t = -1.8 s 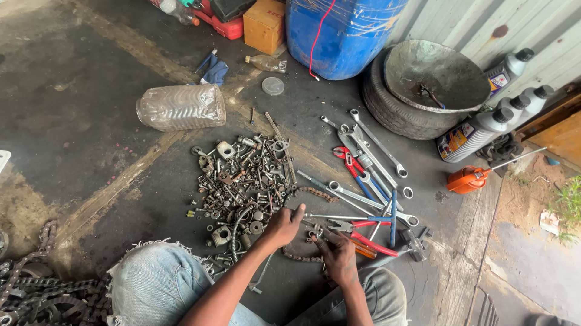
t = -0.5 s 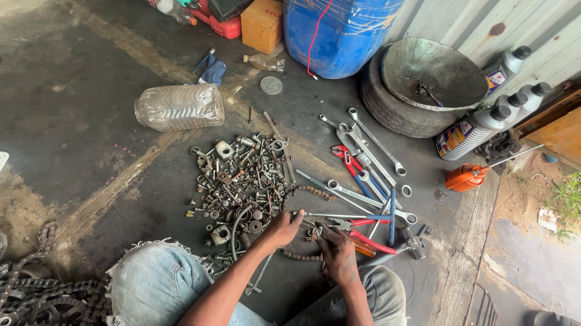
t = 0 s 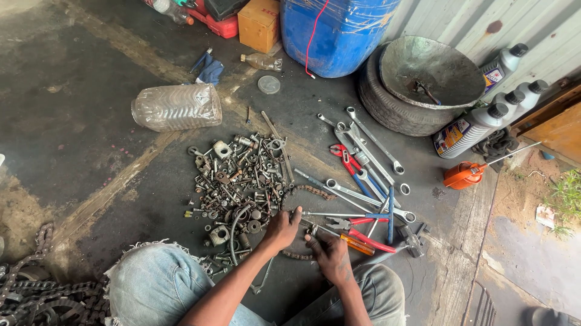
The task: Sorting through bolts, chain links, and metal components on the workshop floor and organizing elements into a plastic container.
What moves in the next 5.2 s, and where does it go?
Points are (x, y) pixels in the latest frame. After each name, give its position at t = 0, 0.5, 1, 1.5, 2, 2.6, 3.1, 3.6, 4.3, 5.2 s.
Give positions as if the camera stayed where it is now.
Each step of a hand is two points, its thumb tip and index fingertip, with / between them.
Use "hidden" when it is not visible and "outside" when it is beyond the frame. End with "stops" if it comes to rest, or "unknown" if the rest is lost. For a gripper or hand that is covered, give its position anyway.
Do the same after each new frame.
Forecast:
short silver open-end wrench: (317, 245) (322, 246) (321, 248) (319, 244) (321, 248) (315, 248) (321, 250) (313, 253) (319, 250) (310, 254)
left hand: (301, 208)/(292, 229) (298, 208)/(288, 231) (301, 210)/(291, 229) (295, 204)/(288, 226) (301, 213)/(285, 215) (298, 206)/(291, 228) (303, 214)/(292, 226) (299, 208)/(291, 231) (300, 212)/(289, 231) (297, 209)/(289, 225)
right hand: (306, 238)/(313, 247) (314, 236)/(320, 231) (310, 237)/(316, 230) (312, 237)/(314, 238) (312, 238)/(317, 231) (309, 237)/(308, 244) (313, 241)/(318, 232) (309, 236)/(305, 245) (310, 240)/(317, 227) (306, 237)/(303, 247)

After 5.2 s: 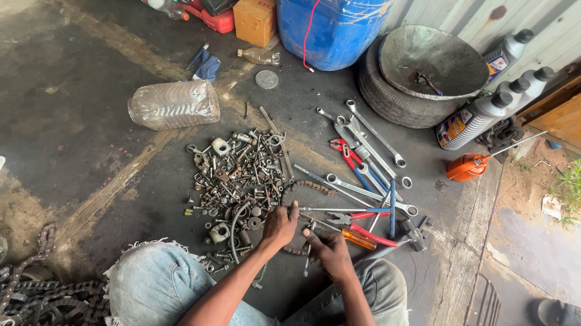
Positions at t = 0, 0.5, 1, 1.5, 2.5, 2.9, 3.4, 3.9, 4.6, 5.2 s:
right hand: (304, 232)/(302, 241) (316, 237)/(317, 220) (315, 239)/(311, 217) (307, 234)/(313, 250) (308, 238)/(314, 217) (301, 234)/(302, 246) (307, 235)/(314, 215) (312, 240)/(310, 216) (303, 237)/(313, 236) (309, 237)/(314, 214)

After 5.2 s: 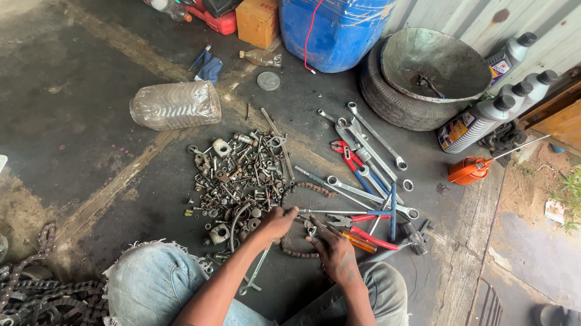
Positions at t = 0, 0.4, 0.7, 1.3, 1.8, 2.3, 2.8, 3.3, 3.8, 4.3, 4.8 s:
short silver open-end wrench: (319, 247) (319, 248) (320, 250) (319, 249) (306, 248) (318, 250) (317, 247) (317, 246) (317, 244) (316, 245) (307, 250)
left hand: (295, 209)/(283, 215) (297, 217)/(282, 214) (299, 222)/(289, 222) (299, 217)/(284, 215) (292, 205)/(286, 227) (300, 216)/(282, 213) (296, 211)/(279, 211) (297, 209)/(283, 217) (302, 210)/(291, 232) (294, 207)/(289, 227) (302, 211)/(291, 231)
right hand: (309, 239)/(314, 216) (315, 242)/(311, 219) (316, 243)/(309, 222) (308, 245)/(312, 222) (301, 231)/(302, 235) (307, 240)/(310, 213) (303, 238)/(312, 211) (304, 238)/(312, 212) (308, 237)/(314, 224) (306, 237)/(309, 224) (308, 230)/(303, 237)

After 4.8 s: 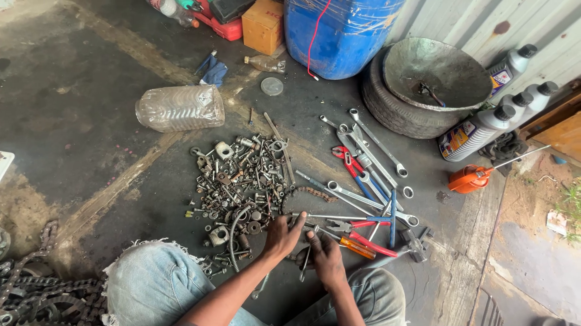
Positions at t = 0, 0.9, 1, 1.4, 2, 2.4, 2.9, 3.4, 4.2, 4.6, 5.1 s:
long silver ring spanner: (271, 259) (262, 255) (259, 253) (262, 255) (267, 257) (273, 262) (274, 259) (270, 261) (265, 254) stops
short silver open-end wrench: (309, 253) (325, 248) (325, 249) (323, 248) (325, 247) (325, 242) (318, 240) (337, 239) (330, 248) stops
left hand: (305, 214)/(293, 234) (303, 214)/(293, 221) (303, 218)/(289, 218) (306, 220)/(298, 240) (314, 223)/(304, 236) (313, 218)/(300, 221) (313, 215)/(294, 226) (313, 221)/(301, 229) (310, 234)/(307, 228) (309, 233)/(295, 226) (310, 233)/(303, 241)
right hand: (310, 233)/(305, 240) (320, 242)/(323, 225) (321, 246)/(321, 228) (317, 245)/(318, 223) (321, 238)/(321, 213) (321, 231)/(324, 219) (319, 230)/(311, 239) (335, 230)/(333, 214) (321, 248)/(321, 235) (324, 252)/(325, 234) (321, 248)/(321, 226)

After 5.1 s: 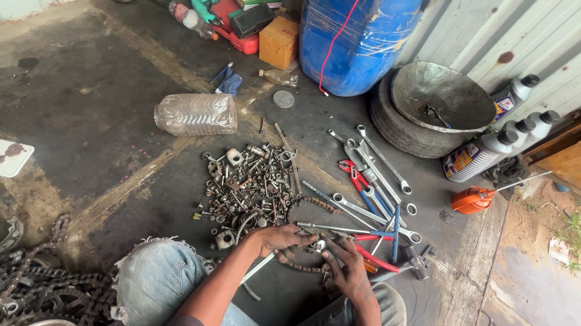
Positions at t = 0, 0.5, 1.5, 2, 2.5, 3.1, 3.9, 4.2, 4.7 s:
long silver ring spanner: (269, 258) (266, 260) (278, 276) (288, 282) (275, 266) (271, 267) (283, 252) (291, 244) (307, 260)
short silver open-end wrench: (332, 259) (330, 262) (334, 249) (328, 244) (352, 246) (340, 255) (339, 244) (346, 243) (359, 242)
left hand: (314, 238)/(306, 247) (312, 239)/(310, 243) (319, 225)/(308, 242) (318, 226)/(295, 227) (313, 211)/(297, 227) (320, 223)/(305, 241) (312, 228)/(301, 243) (303, 247)/(300, 249) (309, 262)/(314, 249)
right hand: (324, 254)/(324, 233) (325, 255)/(326, 232) (330, 237)/(333, 223) (328, 234)/(324, 240) (349, 239)/(353, 227) (332, 246)/(335, 227) (332, 236)/(342, 252) (341, 234)/(347, 245) (355, 232)/(354, 234)

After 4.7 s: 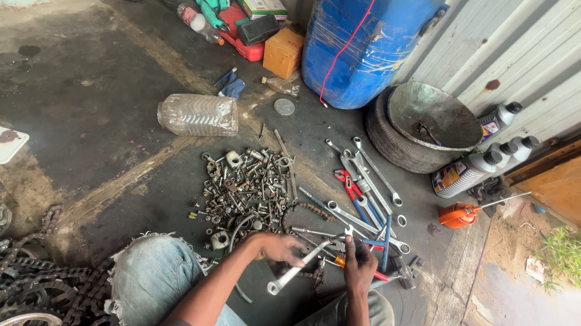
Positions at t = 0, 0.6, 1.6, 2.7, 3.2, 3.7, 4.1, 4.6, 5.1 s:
long silver ring spanner: (300, 264) (284, 280) (275, 300) stops
short silver open-end wrench: (351, 249) (360, 253) (282, 290) stops
left hand: (302, 267)/(307, 255) (288, 276)/(284, 277) (281, 234)/(281, 226) (241, 203)/(244, 197) (264, 200)/(257, 191) (260, 205)/(265, 205) (258, 211)/(263, 213) (292, 237)/(289, 240) (294, 228)/(289, 230)
right hand: (348, 239)/(347, 241) (361, 244)/(355, 248) (285, 287)/(283, 280) (287, 283)/(286, 272) (299, 260)/(303, 251) (289, 263)/(293, 254) stops

